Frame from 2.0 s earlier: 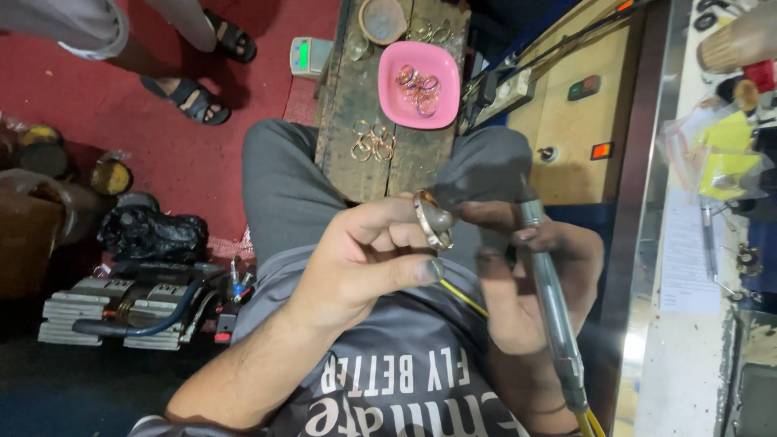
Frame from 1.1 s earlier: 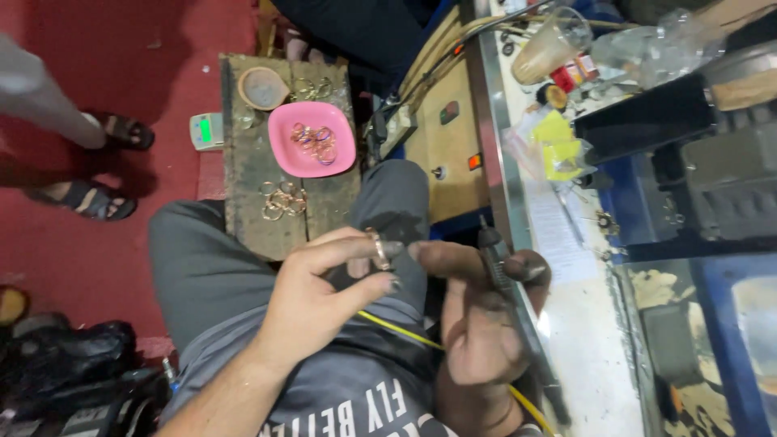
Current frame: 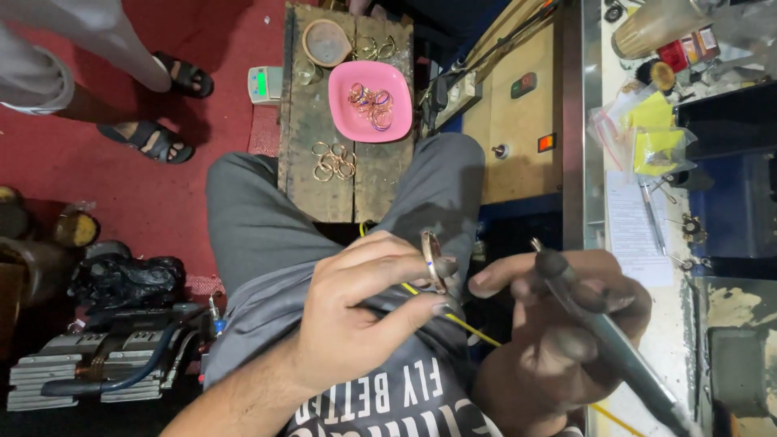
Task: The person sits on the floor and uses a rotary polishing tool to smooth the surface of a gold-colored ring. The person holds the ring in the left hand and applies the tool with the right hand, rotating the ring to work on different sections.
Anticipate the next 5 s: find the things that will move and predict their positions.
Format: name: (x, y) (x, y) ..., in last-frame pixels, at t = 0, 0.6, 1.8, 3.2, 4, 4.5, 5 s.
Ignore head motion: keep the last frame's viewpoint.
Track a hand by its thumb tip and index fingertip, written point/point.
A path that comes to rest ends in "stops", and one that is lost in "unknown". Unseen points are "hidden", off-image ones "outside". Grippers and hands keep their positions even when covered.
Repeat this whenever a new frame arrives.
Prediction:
gold-colored ring: (433, 262) (434, 272) (426, 273) stops
rotary polishing handpiece: (607, 336) (596, 356) (573, 368) (558, 365) (558, 362) (557, 368) (548, 364)
left hand: (450, 300)/(438, 275) (454, 311)/(446, 271) (444, 318)/(435, 274) (436, 312)/(431, 284) (434, 306)/(435, 287) (436, 324)/(431, 295) (434, 324)/(427, 298)
right hand: (578, 337)/(585, 285) (569, 344)/(530, 318) (560, 356)/(505, 334) (547, 362)/(504, 340) (548, 365)/(500, 329) (545, 364)/(495, 340) (535, 363)/(486, 342)

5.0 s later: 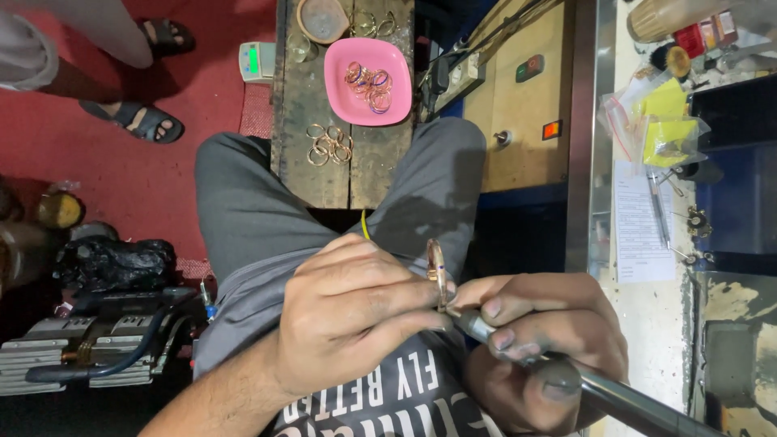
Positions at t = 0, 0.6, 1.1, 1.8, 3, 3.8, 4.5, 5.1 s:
gold-colored ring: (437, 273) (424, 273) (418, 274) (411, 274) (412, 279) (408, 278) (414, 273) (422, 275)
rotary polishing handpiece: (579, 375) (577, 372) (572, 363) (556, 353) (551, 357) (548, 359) (549, 362) (554, 365)
left hand: (448, 324)/(439, 295) (449, 324)/(438, 293) (448, 315)/(436, 288) (441, 307)/(427, 282) (440, 308)/(431, 284) (440, 311)/(427, 289) (439, 316)/(432, 290) (438, 320)/(430, 296)
right hand: (570, 377)/(504, 344) (570, 368)/(504, 338) (563, 356)/(499, 331) (548, 341)/(493, 317) (551, 362)/(501, 328) (536, 336)/(499, 339) (548, 363)/(502, 343) (544, 368)/(511, 350)

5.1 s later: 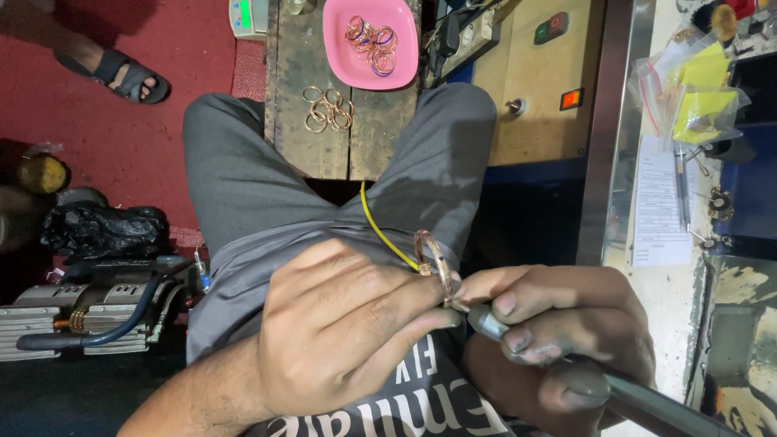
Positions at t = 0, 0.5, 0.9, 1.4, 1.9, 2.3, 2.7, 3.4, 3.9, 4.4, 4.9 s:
gold-colored ring: (435, 266) (435, 262) (431, 265) (426, 265) (416, 268) (415, 272) (412, 272) (410, 274) (416, 269) (428, 267) (430, 266)
rotary polishing handpiece: (585, 375) (582, 376) (578, 372) (576, 373) (574, 372) (568, 375) (572, 370) (568, 371) (573, 375) stops
left hand: (453, 317)/(444, 291) (455, 313)/(452, 286) (452, 307)/(447, 286) (445, 308)/(443, 289) (449, 300)/(440, 284) (453, 298)/(441, 281) (454, 302)/(440, 283) (452, 300)/(437, 284) (454, 309)/(440, 287) stops
right hand: (578, 383)/(532, 351) (585, 392)/(545, 391) (479, 289)/(547, 364) (471, 302)/(530, 367) (470, 335)/(531, 380) (537, 387)/(528, 384) (544, 363)/(534, 368) (558, 380)/(522, 349) (513, 375)/(528, 385) (539, 380)/(538, 396) (553, 390)/(540, 391)

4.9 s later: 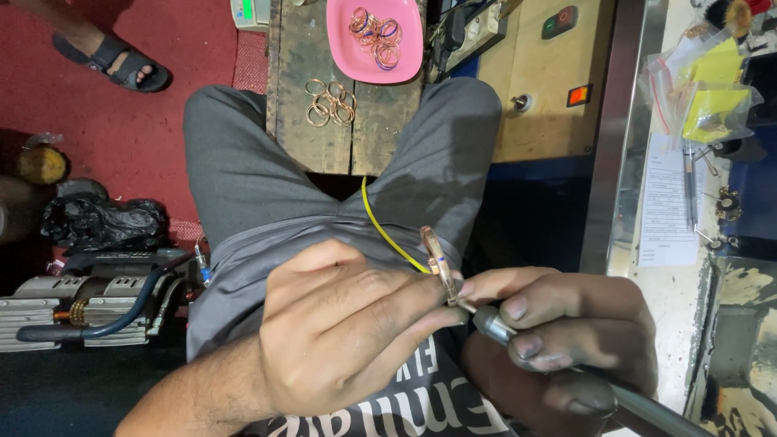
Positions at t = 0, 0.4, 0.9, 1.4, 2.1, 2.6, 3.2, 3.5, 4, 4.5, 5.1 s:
gold-colored ring: (438, 263) (445, 265) (451, 266) (453, 266) (424, 263) (419, 267) stops
left hand: (461, 313)/(447, 286) (460, 315)/(448, 288) (460, 317)/(449, 287) (460, 316)/(450, 287) (458, 305)/(447, 285) (457, 299)/(448, 280) (452, 299)/(446, 284) (454, 297)/(444, 282) (457, 297)/(447, 286) (454, 305)/(446, 288) (458, 313)/(448, 287)
right hand: (563, 392)/(550, 393) (572, 367)/(549, 365) (560, 372)/(550, 371) (575, 391)/(545, 396) (562, 369)/(541, 366) (575, 380)/(538, 372) (556, 386)/(534, 385) (556, 341)/(550, 372) (559, 359)/(547, 374) (586, 382)/(538, 370) (556, 385)/(540, 365)

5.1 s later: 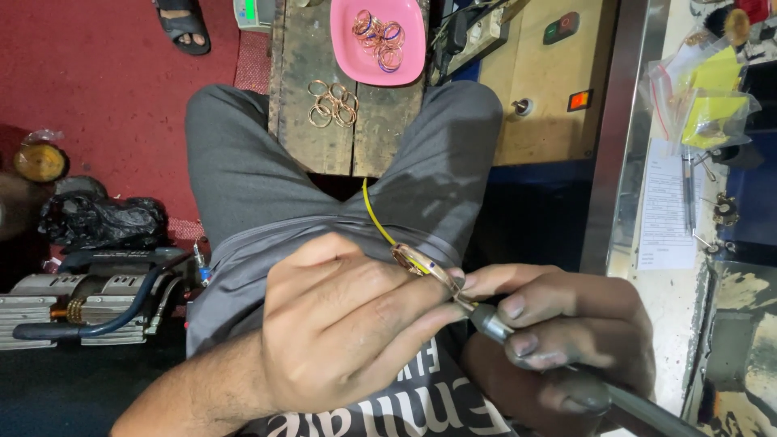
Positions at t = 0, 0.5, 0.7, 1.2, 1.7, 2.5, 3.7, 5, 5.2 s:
gold-colored ring: (424, 266) (423, 265) (424, 266) (430, 265) (436, 263) (448, 262) (452, 264) (446, 263) (443, 264)
right hand: (557, 380)/(541, 362) (573, 384)/(546, 370) (567, 386)/(539, 359) (580, 381)/(541, 367) (575, 387)/(544, 368) (571, 394)/(543, 365) (591, 396)/(553, 380) (582, 377)/(554, 376) (580, 397)/(551, 389)

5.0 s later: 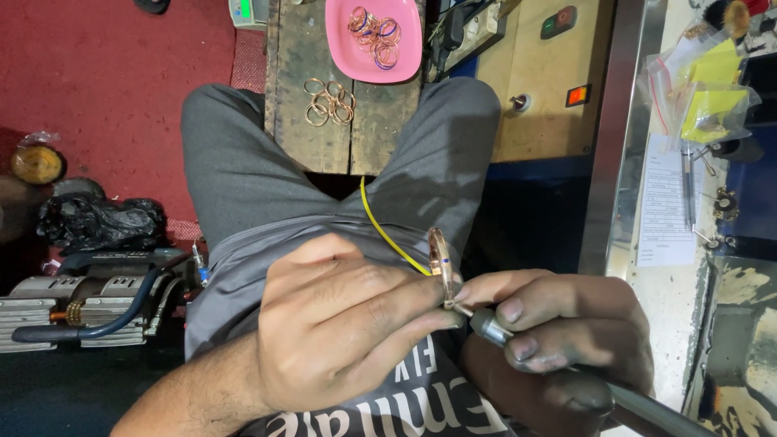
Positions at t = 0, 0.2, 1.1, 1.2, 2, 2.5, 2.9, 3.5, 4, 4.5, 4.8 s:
gold-colored ring: (441, 263) (438, 265) (408, 196) (410, 182) (400, 210) (409, 255) (418, 262) (429, 271) (431, 291) stops
rotary polishing handpiece: (584, 381) (580, 382) (630, 361) (639, 355) (616, 355) (619, 406) (624, 435) (599, 435) (586, 398) (577, 414) (574, 414)
left hand: (451, 319)/(447, 292) (454, 318)/(442, 292) (406, 244)/(420, 206) (387, 230)/(414, 174) (411, 270)/(418, 212) (439, 302)/(429, 271) (443, 308)/(429, 283) (439, 330)/(432, 296) (444, 348)/(437, 305) stops
right hand: (578, 378)/(551, 376) (576, 398)/(547, 390) (608, 347)/(584, 283) (626, 341)/(599, 272) (584, 333)/(572, 272) (584, 396)/(538, 340) outside/(542, 357) outside/(525, 384) (549, 367)/(528, 363) (555, 423)/(528, 395) (565, 426)/(530, 396)

